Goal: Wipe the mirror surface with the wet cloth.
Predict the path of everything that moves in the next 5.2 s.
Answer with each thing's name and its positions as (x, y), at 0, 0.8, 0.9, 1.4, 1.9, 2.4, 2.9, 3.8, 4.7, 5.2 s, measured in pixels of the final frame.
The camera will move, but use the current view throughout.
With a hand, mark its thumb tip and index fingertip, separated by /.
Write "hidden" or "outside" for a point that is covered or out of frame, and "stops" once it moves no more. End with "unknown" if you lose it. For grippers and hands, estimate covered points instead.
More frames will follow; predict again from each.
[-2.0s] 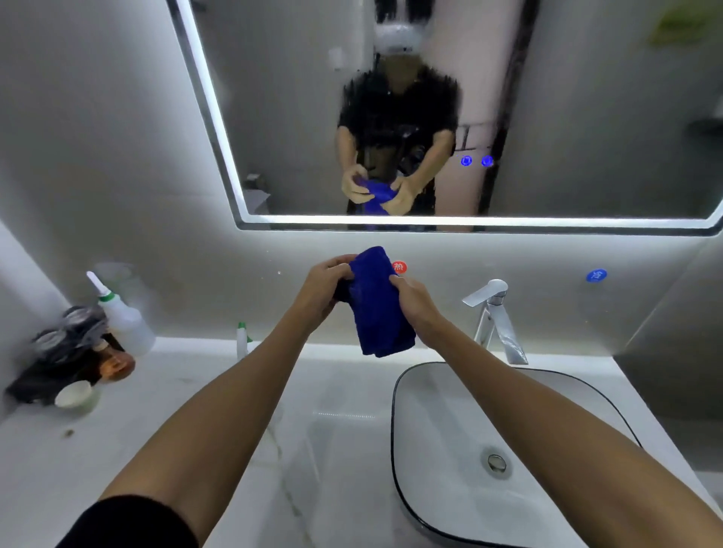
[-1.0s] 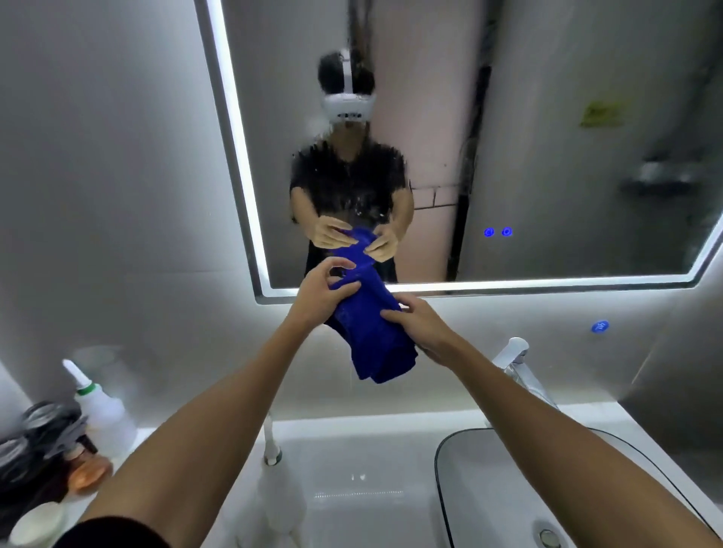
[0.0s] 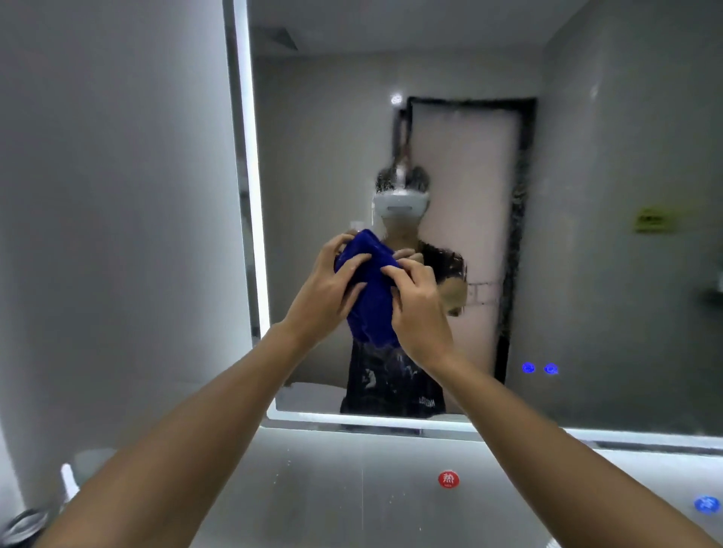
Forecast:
blue cloth: (372, 288) (367, 286) (362, 285) (330, 322) (327, 394) (310, 203) (364, 205) (418, 338) (455, 239) (463, 363)
left hand: (362, 282)/(364, 253) (347, 278)/(351, 249) (347, 274)/(350, 246) (289, 269)/(290, 252) (267, 327)/(266, 305) (256, 210)/(250, 184) (283, 230)/(277, 211) (372, 295)/(363, 272) (397, 230)/(400, 209) (430, 318)/(427, 302)
right hand: (388, 287)/(387, 266) (355, 286)/(357, 260) (358, 287)/(357, 257) (311, 347)/(295, 316) (329, 407)/(293, 392) (298, 207)/(286, 172) (349, 209)/(349, 170) (408, 347)/(382, 330) (436, 253)/(425, 216) (453, 376)/(428, 359)

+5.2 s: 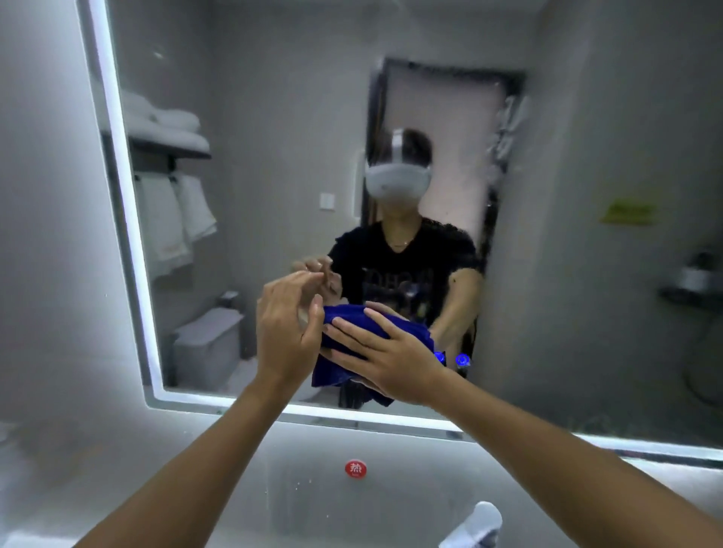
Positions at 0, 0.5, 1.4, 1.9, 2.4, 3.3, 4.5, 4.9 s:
blue cloth: (368, 348) (447, 151) (462, 301) (519, 203) (616, 54) (511, 408) (642, 143) (621, 284)
left hand: (316, 296)/(318, 278) (373, 193)/(375, 172) (418, 264)/(422, 254) (428, 220)/(434, 210) (473, 189)/(482, 178) (464, 321)/(461, 313) (553, 217)/(549, 195) (579, 315)/(586, 287)
right hand: (357, 362)/(329, 342) (421, 166)/(416, 109) (432, 325)/(415, 292) (496, 218)/(488, 168) (581, 72)/outside (499, 414)/(474, 402) (617, 160)/(643, 94) (592, 298)/(598, 256)

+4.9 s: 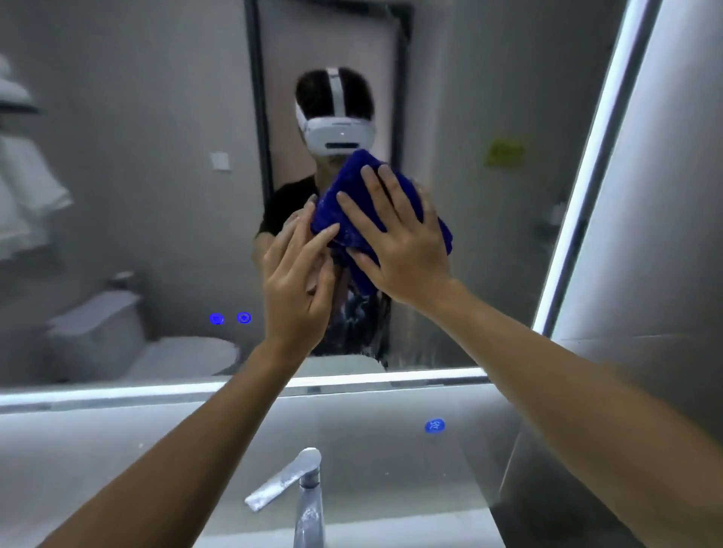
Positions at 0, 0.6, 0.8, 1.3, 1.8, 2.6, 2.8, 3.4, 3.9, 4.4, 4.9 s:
blue cloth: (376, 220) (411, 325) (453, 217) (542, 102) (485, 314) (484, 44) outside outside (573, 31) (465, 9) outside
left hand: (326, 256)/(330, 226) (351, 286)/(358, 280) (388, 206)/(393, 202) (406, 141)/(407, 111) (427, 243)/(429, 201) (285, 23)/outside (144, 2)/outside outside (444, 0)/outside outside outside
right hand: (353, 237)/(349, 191) (409, 330)/(378, 326) (439, 229)/(415, 198) (523, 110)/(545, 49) (466, 321)/(468, 291) (463, 47)/outside outside outside (572, 17)/outside outside outside

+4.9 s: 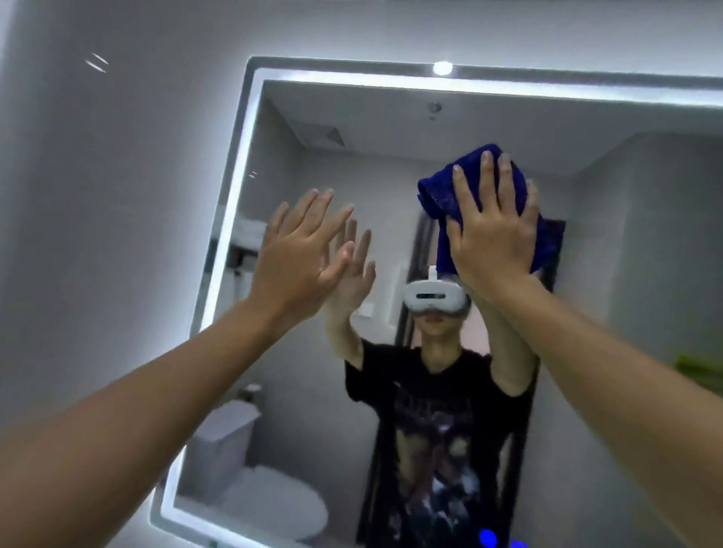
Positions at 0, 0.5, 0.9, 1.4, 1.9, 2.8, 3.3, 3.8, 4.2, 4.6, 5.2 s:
blue cloth: (481, 211) (332, 236) (428, 255) outside outside (555, 393) (349, 383) (344, 366) (297, 331) (216, 480) (290, 499)
left hand: (347, 243)/(346, 202) (242, 242)/(240, 203) (367, 267)/(368, 222) (691, 357)/(673, 306) outside (404, 379)/(413, 336) (336, 399)/(330, 360) (386, 355)/(364, 317) (328, 326)/(302, 296) (238, 468)/(203, 442) (310, 491)/(286, 464)
right hand: (455, 213)/(467, 167) (313, 240)/(310, 202) (406, 258)/(407, 217) outside outside (520, 390)/(534, 347) (326, 392)/(337, 344) (462, 388)/(455, 337) (333, 376)/(330, 329) (255, 474)/(263, 418) (337, 506)/(336, 453)

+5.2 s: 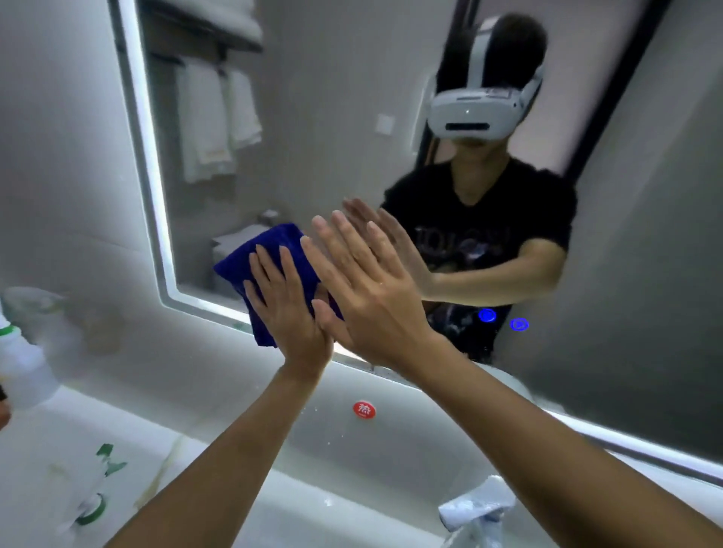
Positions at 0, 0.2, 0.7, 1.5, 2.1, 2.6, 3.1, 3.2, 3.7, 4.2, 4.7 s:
blue cloth: (277, 282) (338, 279) (363, 305) (599, 414) outside (707, 428) outside outside outside outside outside
left hand: (297, 276)/(269, 252) (373, 275)/(340, 241) (391, 304)/(368, 275) (625, 423)/(639, 398) outside (710, 477)/outside outside outside outside outside outside
right hand: (320, 284)/(315, 234) (402, 271)/(409, 217) (426, 347)/(414, 326) (688, 433)/(695, 389) outside outside outside outside outside outside outside

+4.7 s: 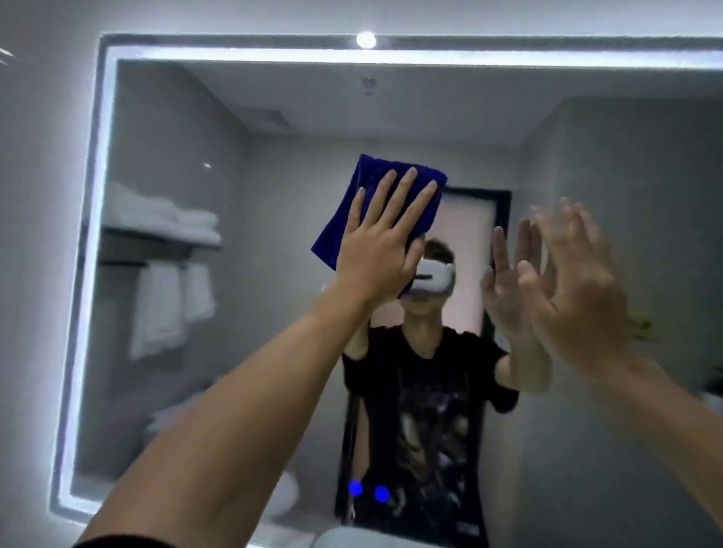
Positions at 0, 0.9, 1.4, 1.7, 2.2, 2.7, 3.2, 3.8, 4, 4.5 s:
blue cloth: (378, 220) (143, 260) (396, 360) (544, 440) (354, 378) (245, 469) outside outside outside outside
left hand: (416, 234)/(422, 186) (169, 257)/(151, 216) (439, 371)/(431, 323) (597, 471)/(602, 416) (378, 405)/(390, 354) (273, 476)/(266, 433) outside/(376, 535) outside outside outside
right hand: (530, 264)/(542, 210) (393, 268)/(403, 226) (579, 352)/(591, 303) (685, 422)/(696, 371) (570, 435)/(577, 386) (440, 477)/(447, 430) outside/(554, 495) outside outside outside

